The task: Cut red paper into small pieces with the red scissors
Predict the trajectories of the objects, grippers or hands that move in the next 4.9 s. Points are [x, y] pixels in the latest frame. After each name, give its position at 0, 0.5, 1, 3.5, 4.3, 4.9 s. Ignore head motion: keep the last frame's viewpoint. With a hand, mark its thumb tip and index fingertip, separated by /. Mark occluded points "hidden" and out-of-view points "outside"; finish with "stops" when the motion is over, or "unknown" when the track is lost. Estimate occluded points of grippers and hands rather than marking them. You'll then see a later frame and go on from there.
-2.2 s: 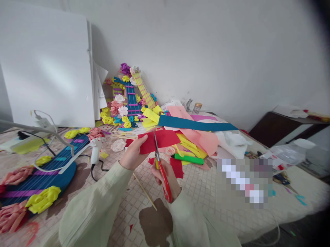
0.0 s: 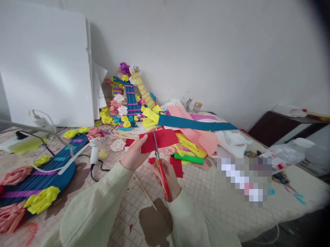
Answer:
red-handled scissors: [160, 165] [159, 164] [159, 164] [171, 156] [166, 158] [167, 143]
red paper piece: [154, 141] [154, 140] [153, 140] [154, 167] [140, 144] [147, 144]
left hand: [149, 133]/[156, 127] [149, 133]/[156, 127] [149, 133]/[157, 127] [154, 167]/[147, 175] [142, 141]/[143, 155] [149, 142]/[151, 150]
right hand: [150, 166]/[156, 169] [149, 166]/[155, 169] [149, 166]/[154, 168] [158, 163]/[162, 162] [158, 157]/[153, 163] [154, 145]/[156, 147]

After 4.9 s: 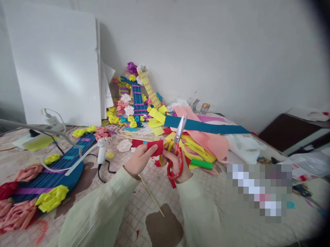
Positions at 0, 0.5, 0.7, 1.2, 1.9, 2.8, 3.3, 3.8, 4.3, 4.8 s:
red-handled scissors: [176, 147] [181, 149] [170, 157] [159, 164] [185, 149] [178, 152] [164, 162] stops
red paper piece: [155, 148] [155, 144] [149, 139] [146, 137] [159, 146] [154, 141] stops
left hand: [158, 146]/[159, 153] [155, 142]/[150, 153] [150, 138]/[146, 149] [147, 137]/[146, 147] [159, 145]/[157, 157] [157, 142]/[158, 146] [155, 142]/[157, 146] [155, 142]/[156, 148] stops
right hand: [163, 149]/[165, 151] [168, 151]/[169, 153] [158, 163]/[159, 160] [148, 172]/[149, 169] [173, 152]/[173, 150] [167, 157]/[169, 154] [154, 172]/[157, 167] unknown

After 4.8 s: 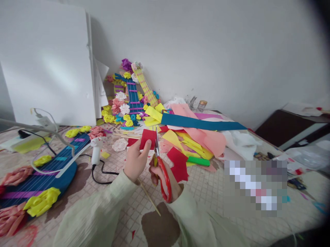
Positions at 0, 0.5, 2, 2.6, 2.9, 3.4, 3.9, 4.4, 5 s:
red-handled scissors: [158, 161] [159, 161] [158, 160] [158, 160] [158, 160] [157, 160] [161, 159] [170, 152] [177, 150]
red paper piece: [148, 139] [148, 139] [147, 137] [146, 136] [145, 135] [144, 135] [145, 136] [151, 140] [155, 158]
left hand: [150, 141]/[151, 148] [149, 140]/[151, 146] [143, 137]/[143, 146] [142, 136]/[141, 145] [141, 135]/[140, 144] [140, 135]/[140, 143] [141, 135]/[141, 144] [148, 138]/[146, 147] [159, 148]/[152, 157]
right hand: [151, 168]/[152, 166] [151, 167]/[153, 167] [150, 166]/[154, 169] [150, 165]/[154, 170] [150, 166]/[154, 170] [149, 165]/[154, 170] [156, 156]/[156, 167] [167, 150]/[160, 155] [165, 155]/[167, 154]

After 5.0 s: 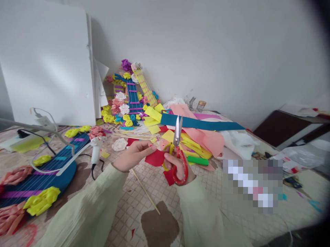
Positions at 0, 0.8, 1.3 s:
red-handled scissors: [176, 149] [183, 150] [183, 148]
red paper piece: [155, 157] [160, 163] [165, 156]
left hand: [158, 147]/[151, 156] [163, 156]/[166, 169] [168, 159]/[160, 152]
right hand: [165, 154]/[167, 153] [168, 156]/[173, 152] [169, 151]/[174, 150]

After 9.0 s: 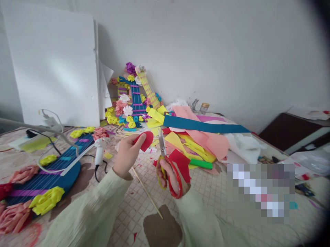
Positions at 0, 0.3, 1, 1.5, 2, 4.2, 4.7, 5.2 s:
red-handled scissors: [165, 160] [174, 155] [184, 152] [180, 154] [161, 162] [159, 163] [162, 163] hidden
red paper piece: [146, 141] [155, 148] [161, 152] [162, 156] [147, 143] hidden hidden [164, 156]
left hand: [146, 135]/[145, 146] [157, 142]/[153, 153] [162, 147]/[159, 156] [164, 150]/[163, 157] [148, 138]/[148, 145] unknown
right hand: [160, 158]/[159, 170] [166, 156]/[164, 162] [170, 153]/[173, 154] [166, 157]/[170, 157] [152, 171]/[156, 169] [154, 165]/[159, 175] [156, 165]/[158, 175] unknown

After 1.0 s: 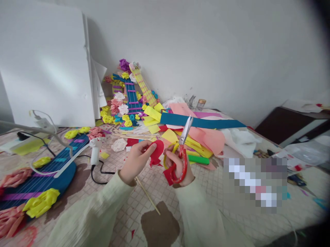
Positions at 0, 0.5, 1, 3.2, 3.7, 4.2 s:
red-handled scissors: [180, 149] [176, 150] [157, 159] [155, 160] [158, 161] hidden
red paper piece: [157, 149] [157, 153] [142, 141] hidden hidden [159, 153]
left hand: [158, 145]/[155, 153] [160, 147]/[159, 154] [143, 136]/[143, 143] unknown
right hand: [166, 150]/[169, 151] [162, 154]/[166, 154] [148, 169]/[152, 166] [149, 163]/[155, 172] [152, 162]/[154, 172] unknown

